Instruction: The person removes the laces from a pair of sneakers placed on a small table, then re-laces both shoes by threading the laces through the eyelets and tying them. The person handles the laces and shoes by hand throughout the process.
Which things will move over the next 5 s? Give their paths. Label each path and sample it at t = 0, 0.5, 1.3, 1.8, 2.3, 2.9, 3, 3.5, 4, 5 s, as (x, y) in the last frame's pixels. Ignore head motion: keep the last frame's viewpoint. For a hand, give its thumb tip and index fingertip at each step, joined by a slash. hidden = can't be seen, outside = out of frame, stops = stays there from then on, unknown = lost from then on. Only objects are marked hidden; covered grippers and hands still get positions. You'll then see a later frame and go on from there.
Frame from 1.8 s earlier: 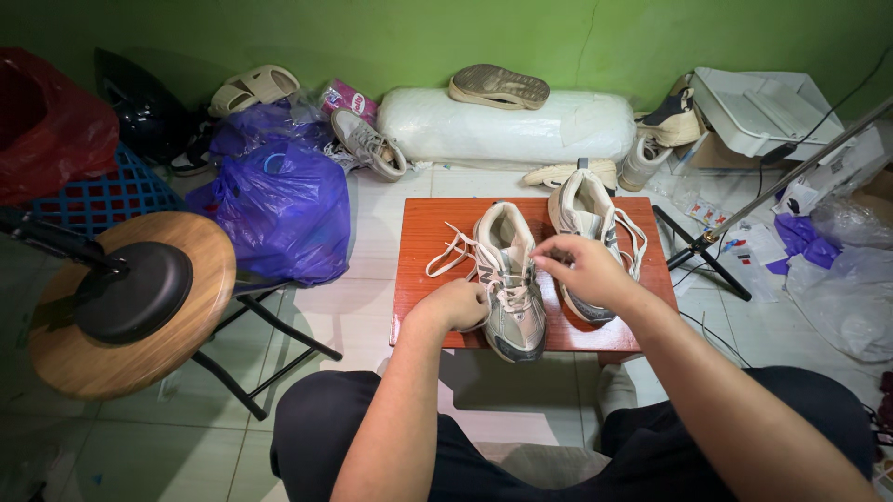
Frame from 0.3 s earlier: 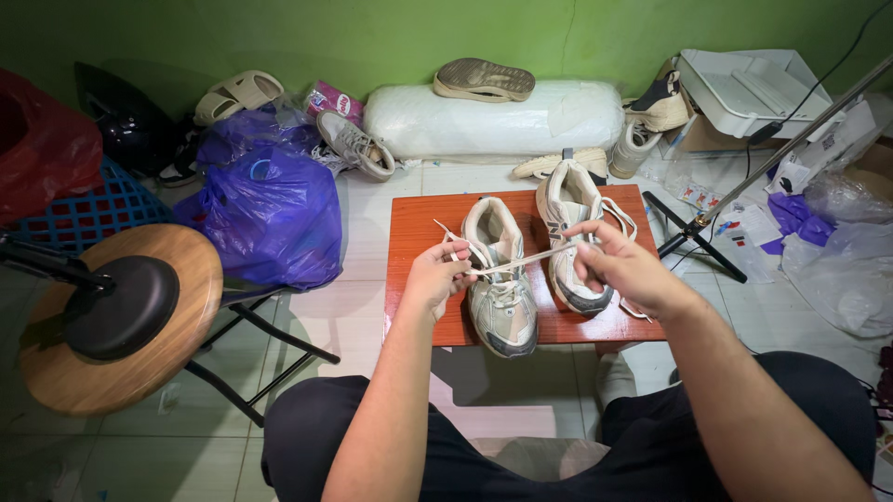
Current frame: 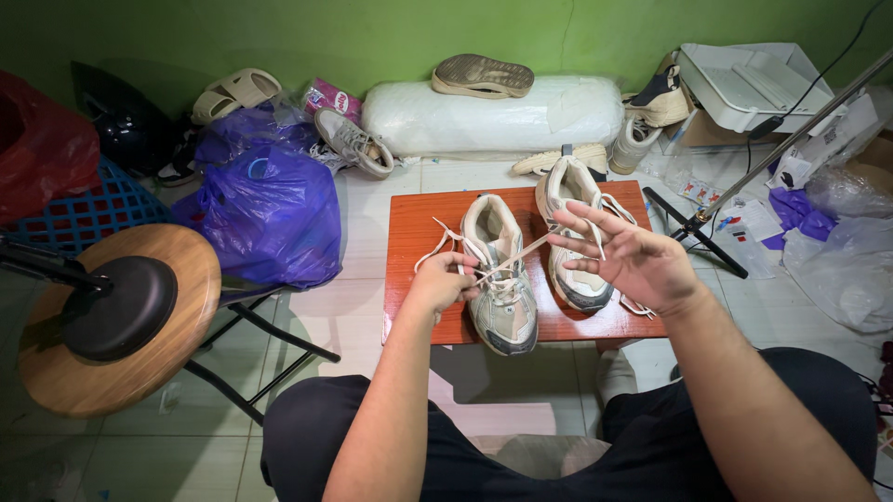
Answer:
white shoelace: (502, 268) (510, 289) (511, 280) (513, 277) (511, 276) (511, 275) (512, 272) (528, 250) (521, 249) (520, 261)
left hand: (473, 278)/(474, 265) (487, 313)/(489, 298) (507, 272)/(514, 256) (510, 273)/(514, 258) (509, 264)/(511, 253) (513, 242)/(508, 240) (516, 237)/(511, 235) (529, 259)/(528, 252) (535, 256)/(532, 238) (521, 297)/(507, 244)
right hand: (613, 250)/(571, 212) (579, 238)/(559, 243) (529, 278)/(529, 273) (522, 276)/(523, 278) (519, 271)/(519, 269) (515, 268)/(516, 254) (516, 262)/(517, 252) (560, 229)/(552, 214) (538, 244)/(530, 238) (578, 215)/(562, 223)

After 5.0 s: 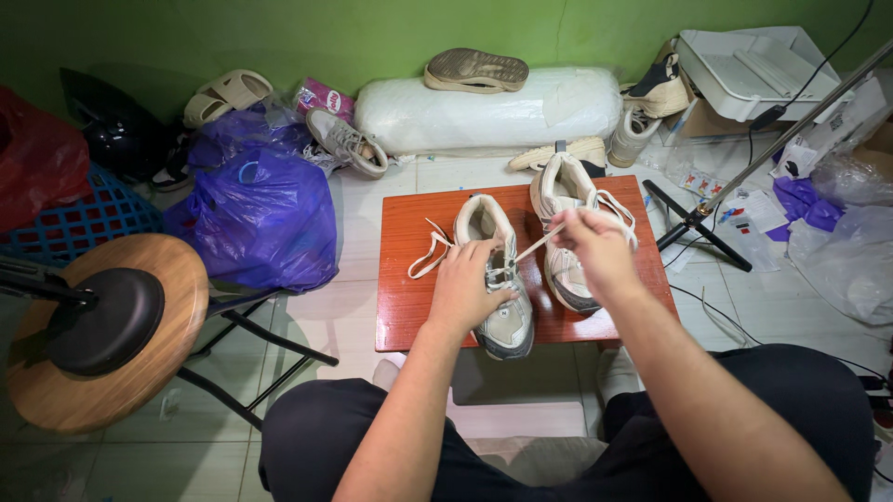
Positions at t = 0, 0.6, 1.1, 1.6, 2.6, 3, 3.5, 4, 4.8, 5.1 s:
white and grey sneaker: (497, 278) (490, 277) (486, 276) (489, 270) (486, 271) (486, 271) (486, 271) (481, 272) (477, 265) (481, 262)
white shoelace: (513, 261) (502, 268) (491, 278) (491, 278) (493, 262) (485, 272) (500, 263) (498, 287) (478, 269) (477, 267)
left hand: (515, 297)/(500, 244) (490, 283)/(477, 240) (490, 289)/(470, 245) (493, 285)/(466, 239) (476, 222)/(497, 219) (484, 229)/(486, 214) (545, 292)/(552, 280) (471, 247)/(459, 231) (472, 254)/(456, 258) (467, 254)/(460, 248)
right hand: (572, 211)/(557, 220) (529, 233)/(524, 220) (498, 260)/(487, 245) (510, 249)/(506, 234) (514, 249)/(506, 232) (494, 289)/(503, 285) (531, 229)/(507, 231) (533, 225)/(524, 213) (482, 249)/(479, 239) (478, 249)/(476, 239)

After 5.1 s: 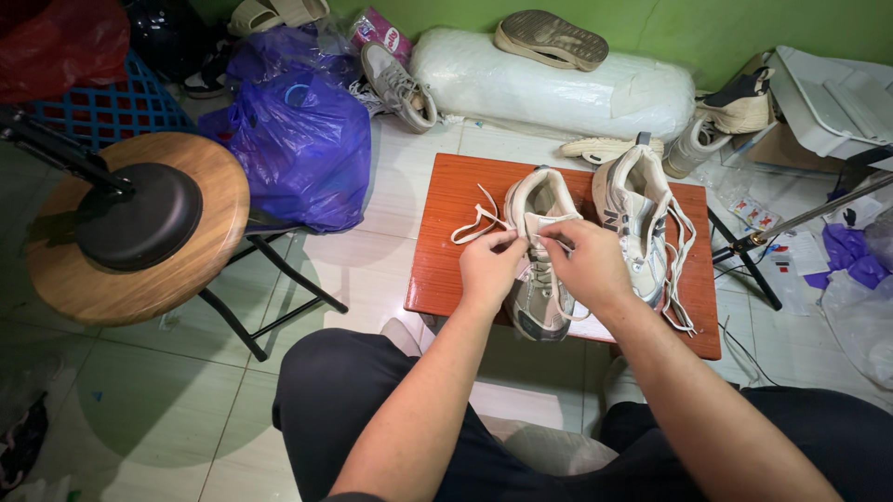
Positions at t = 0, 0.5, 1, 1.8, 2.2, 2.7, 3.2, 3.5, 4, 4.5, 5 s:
white shoelace: (540, 258) (535, 262) (535, 260) (517, 247) (498, 223) (510, 235) (521, 242) (516, 235) (536, 251) (531, 247) (529, 248)
left hand: (526, 242)/(517, 234) (521, 244)/(520, 238) (525, 244)/(521, 237) (513, 233)/(510, 233) (442, 169)/(441, 171) (496, 210)/(487, 194) (513, 234)/(508, 230) (493, 213)/(484, 212) (514, 256)/(515, 226) (511, 243)/(509, 223) (504, 236)/(501, 234)
right hand: (545, 240)/(545, 229) (536, 242)/(545, 224) (537, 240)/(551, 224) (522, 262)/(523, 227) (518, 290)/(526, 223) (530, 292)/(535, 219) (534, 293)/(534, 224) (534, 294)/(540, 221) (586, 314)/(578, 233) (585, 332)/(572, 257) (590, 326)/(574, 266)

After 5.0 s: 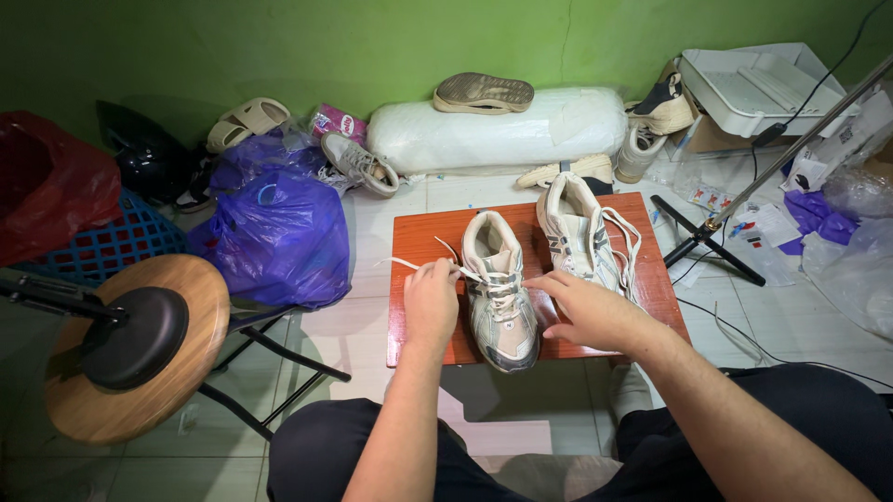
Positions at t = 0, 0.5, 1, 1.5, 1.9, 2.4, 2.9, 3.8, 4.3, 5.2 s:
white shoelace: (479, 279) (499, 296) (487, 294) (494, 286) (500, 294) (504, 293) (503, 280) stops
left hand: (458, 272)/(455, 271) (490, 275)/(498, 264) (412, 245)/(447, 225) (393, 247)/(424, 229) (432, 264)/(438, 255) (503, 291)/(494, 270) (501, 267)/(498, 261) (503, 269)/(504, 265) stops
right hand: (550, 338)/(523, 285) (514, 332)/(505, 302) (517, 322)/(506, 337) (558, 306)/(554, 316) (604, 291)/(586, 287) (529, 290)/(521, 287) (510, 269)/(514, 264) (516, 266)/(514, 257) (521, 265)/(514, 257) (524, 275)/(509, 252)

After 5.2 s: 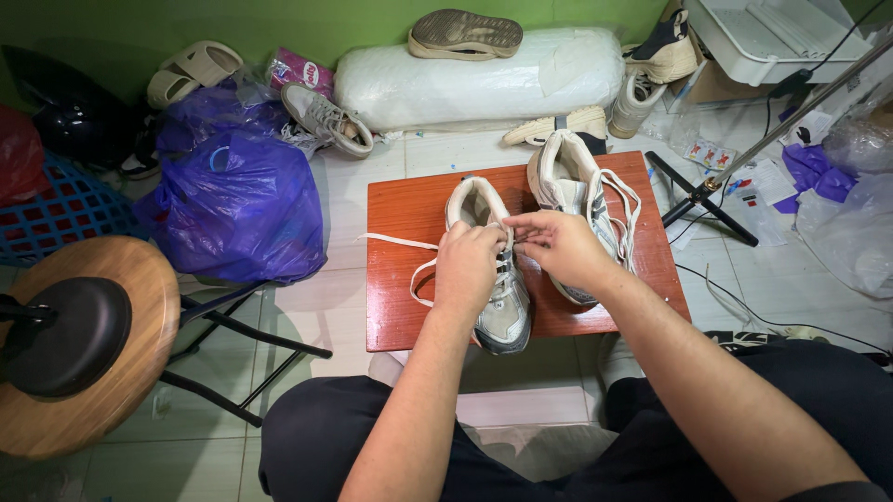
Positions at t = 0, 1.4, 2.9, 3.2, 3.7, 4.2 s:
white shoelace: (504, 252) (526, 231) (518, 242) (507, 251) (518, 237) (505, 255)
left hand: (502, 243)/(503, 241) (512, 263)/(515, 235) (512, 264)/(512, 235) (512, 264)/(511, 235) (514, 264)/(513, 233) (493, 247)/(487, 221)
right hand: (520, 248)/(504, 224) (632, 165)/(647, 145) (558, 212)/(561, 199) (524, 245)/(527, 240) (570, 212)/(576, 205) (553, 222)/(559, 219)

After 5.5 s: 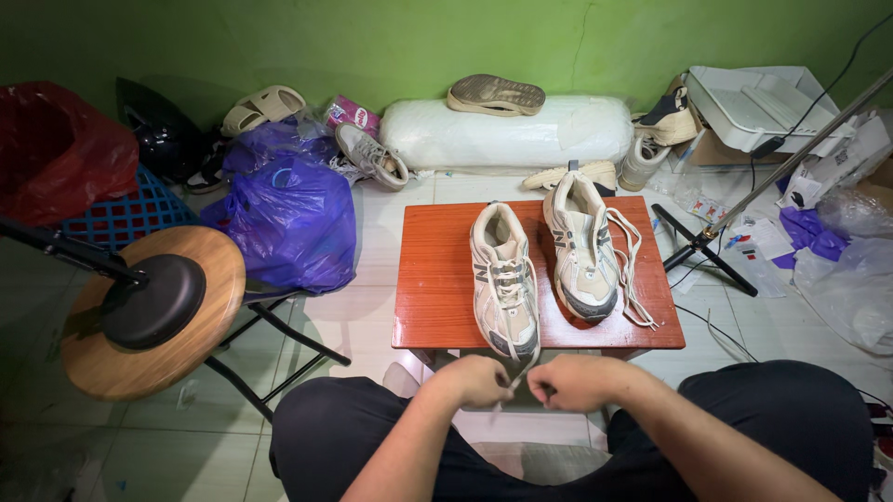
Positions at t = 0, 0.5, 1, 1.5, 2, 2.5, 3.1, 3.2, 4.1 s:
white and grey sneaker: (504, 284) (506, 278) (492, 267) (465, 249) stops
white and grey sneaker: (582, 244) (582, 244) (582, 244) (582, 244) (582, 244) (577, 247) (578, 246) (576, 247) (571, 268)
white shoelace: (509, 304) (465, 252) stops
white shoelace: (631, 269) (631, 269) (631, 269) (631, 269) (631, 269) (631, 269) (631, 269) (631, 269) (641, 241)
left hand: (507, 399)/(502, 387) (522, 364)/(501, 298) (494, 348)/(487, 288) (468, 327)/(462, 269) (494, 309)/(487, 271) (569, 298)/(534, 254) (577, 297)/(547, 250) (573, 301)/(544, 254) (562, 317)/(540, 282)
right hand: (552, 402)/(547, 400) (522, 351)/(518, 298) (502, 337)/(495, 288) (474, 313)/(469, 269) (521, 301)/(512, 261) (592, 286)/(610, 244) (586, 296)/(602, 251) (585, 299)/(602, 255) (608, 280)/(614, 261)

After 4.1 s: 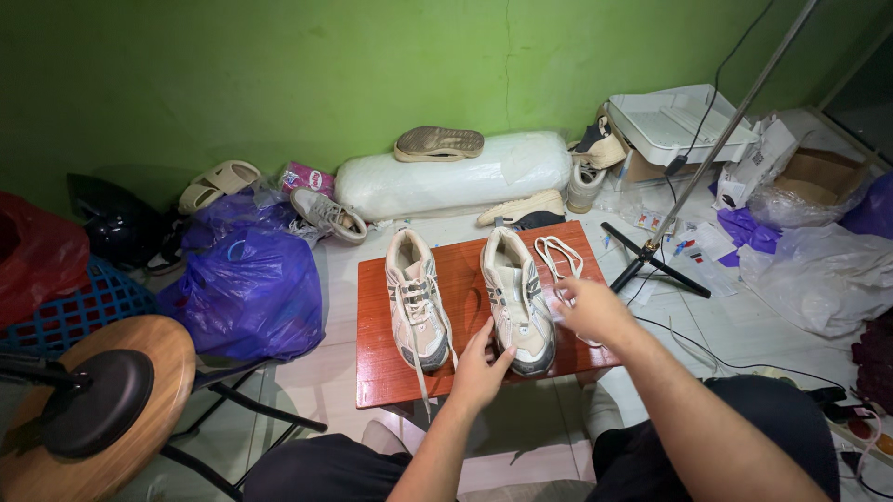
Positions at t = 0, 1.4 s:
white shoelace: (561, 272) (548, 311)
left hand: (515, 350)/(491, 317) (541, 355)/(541, 347)
right hand: (553, 307)/(556, 288) (535, 327)/(529, 327)

